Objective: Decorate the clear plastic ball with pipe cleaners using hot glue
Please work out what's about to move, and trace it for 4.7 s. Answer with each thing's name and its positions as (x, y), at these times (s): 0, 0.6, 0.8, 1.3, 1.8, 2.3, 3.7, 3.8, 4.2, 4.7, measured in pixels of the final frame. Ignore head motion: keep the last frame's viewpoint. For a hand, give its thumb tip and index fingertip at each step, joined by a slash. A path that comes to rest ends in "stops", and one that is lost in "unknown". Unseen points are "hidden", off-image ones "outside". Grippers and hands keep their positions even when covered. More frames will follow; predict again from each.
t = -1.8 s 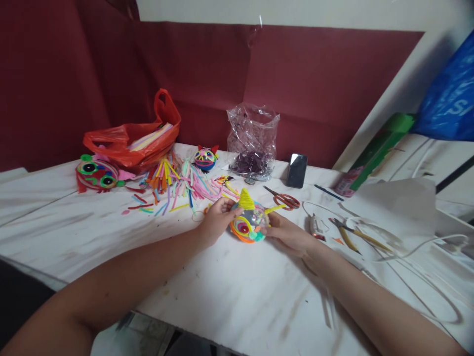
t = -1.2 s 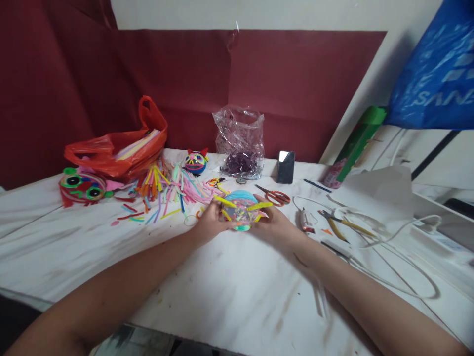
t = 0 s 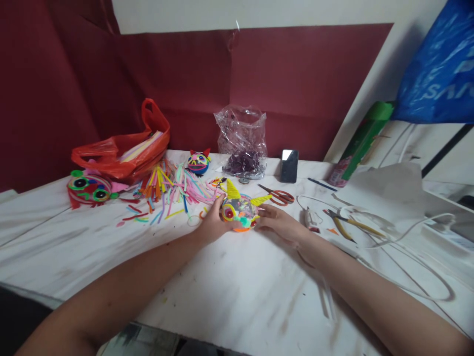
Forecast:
left hand: (237, 217)/(224, 194) (249, 254)/(250, 256) (232, 272)/(228, 271) (235, 294)/(239, 292) (215, 231)/(212, 218) (222, 204)/(216, 193) (235, 225)/(230, 214) (235, 226)/(230, 216) (233, 217)/(231, 217) (223, 209)/(233, 218)
right hand: (255, 221)/(254, 210) (272, 230)/(270, 234) (228, 281)/(232, 268) (242, 332)/(242, 302) (234, 293)/(238, 283) (256, 241)/(263, 235) (254, 227)/(248, 219) (255, 227)/(248, 219) (255, 225)/(249, 222) (258, 220)/(253, 225)

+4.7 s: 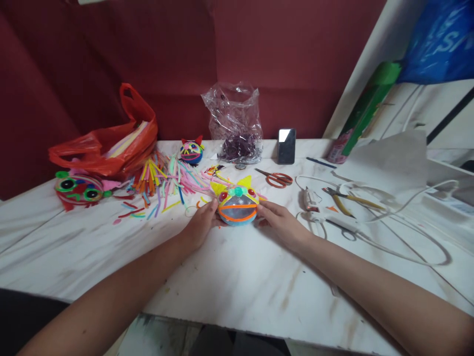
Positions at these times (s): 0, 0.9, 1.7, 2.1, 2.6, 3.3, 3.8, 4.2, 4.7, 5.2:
decorated plastic ball with yellow ears: (238, 205) (241, 206) (240, 209) (239, 210) (240, 212) (234, 214) (230, 208) (224, 202) stops
left hand: (217, 198)/(230, 206) (229, 211)/(225, 203) (229, 217)/(224, 200) (232, 219)/(225, 200) (236, 228)/(225, 204) (239, 235)/(225, 195) (233, 223)/(222, 197) (220, 210)/(212, 187) (217, 215)/(216, 189) (222, 219)/(217, 189)
right hand: (254, 206)/(250, 211) (257, 203)/(248, 212) (250, 220)/(244, 202) (249, 221)/(245, 204) (246, 223)/(242, 207) (245, 229)/(238, 209) (309, 193)/(304, 184) (326, 217)/(323, 209) (328, 203)/(325, 200) (327, 204)/(321, 195)

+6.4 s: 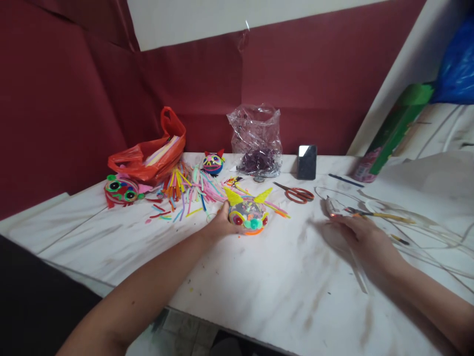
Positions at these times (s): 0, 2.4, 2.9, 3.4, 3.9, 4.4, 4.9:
decorated plastic ball with yellow ears: (248, 217) (248, 217) (261, 228) (262, 226) (265, 231) (265, 232) (263, 228)
left hand: (250, 231)/(239, 204) (250, 234)/(240, 206) (264, 249)/(253, 214) (262, 243)/(256, 215) (266, 256)/(256, 210) (266, 256)/(259, 214) (265, 250)/(256, 214)
right hand: (340, 226)/(331, 223) (277, 229)/(277, 225) (268, 242)/(269, 216) (268, 241)/(270, 213) (270, 253)/(272, 221) (268, 247)/(274, 226) (266, 244)/(271, 220)

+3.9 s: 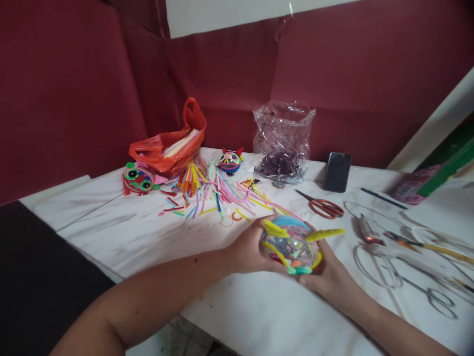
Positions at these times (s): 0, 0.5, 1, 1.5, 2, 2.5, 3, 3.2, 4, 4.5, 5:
decorated plastic ball with yellow ears: (290, 246) (290, 247) (288, 242) (284, 231) stops
left hand: (290, 275)/(280, 219) (290, 276)/(282, 224) (290, 268)/(280, 224) (280, 247)/(269, 215) (243, 202)/(243, 210) (204, 188)/(203, 179) (182, 179)/(182, 175) (175, 182)/(178, 178) (181, 188)/(182, 187) (184, 190)/(189, 186) (207, 199)/(210, 196)
right hand: (297, 274)/(297, 234) (291, 265)/(298, 240) (291, 262)/(296, 233) (298, 246)/(299, 223) (316, 258)/(312, 267) (299, 280)/(300, 296) (293, 281)/(293, 295) (290, 280)/(288, 290) stops

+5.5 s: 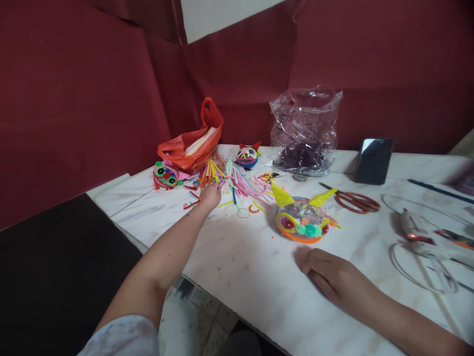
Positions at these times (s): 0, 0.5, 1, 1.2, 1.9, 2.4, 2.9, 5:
left hand: (219, 190)/(222, 189) (224, 191)/(230, 184) (229, 193)/(234, 191) (230, 191)/(233, 193) (226, 187)/(227, 190) (224, 182)/(225, 187) (223, 185)/(229, 186) unknown
right hand: (310, 268)/(309, 279) (310, 267)/(309, 279) (311, 264)/(306, 276) (310, 264)/(303, 270) (309, 264)/(300, 270) (308, 265)/(301, 270) (307, 266)/(302, 271) (379, 280)/(320, 245)

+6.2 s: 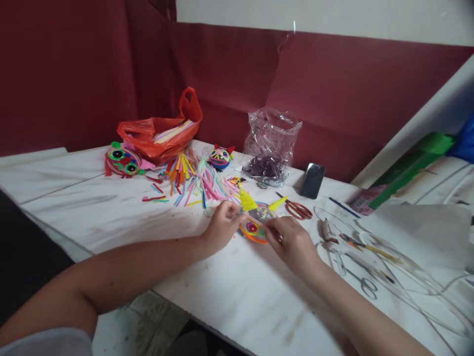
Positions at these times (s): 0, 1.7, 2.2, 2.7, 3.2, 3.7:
left hand: (248, 218)/(241, 213) (190, 173)/(191, 175) (209, 195)/(213, 189) (207, 204)/(206, 202) (203, 191)/(199, 195) (206, 195)/(200, 202)
right hand: (268, 227)/(267, 234) (294, 213)/(293, 217) (267, 235)/(263, 224) (265, 233)/(258, 222) stops

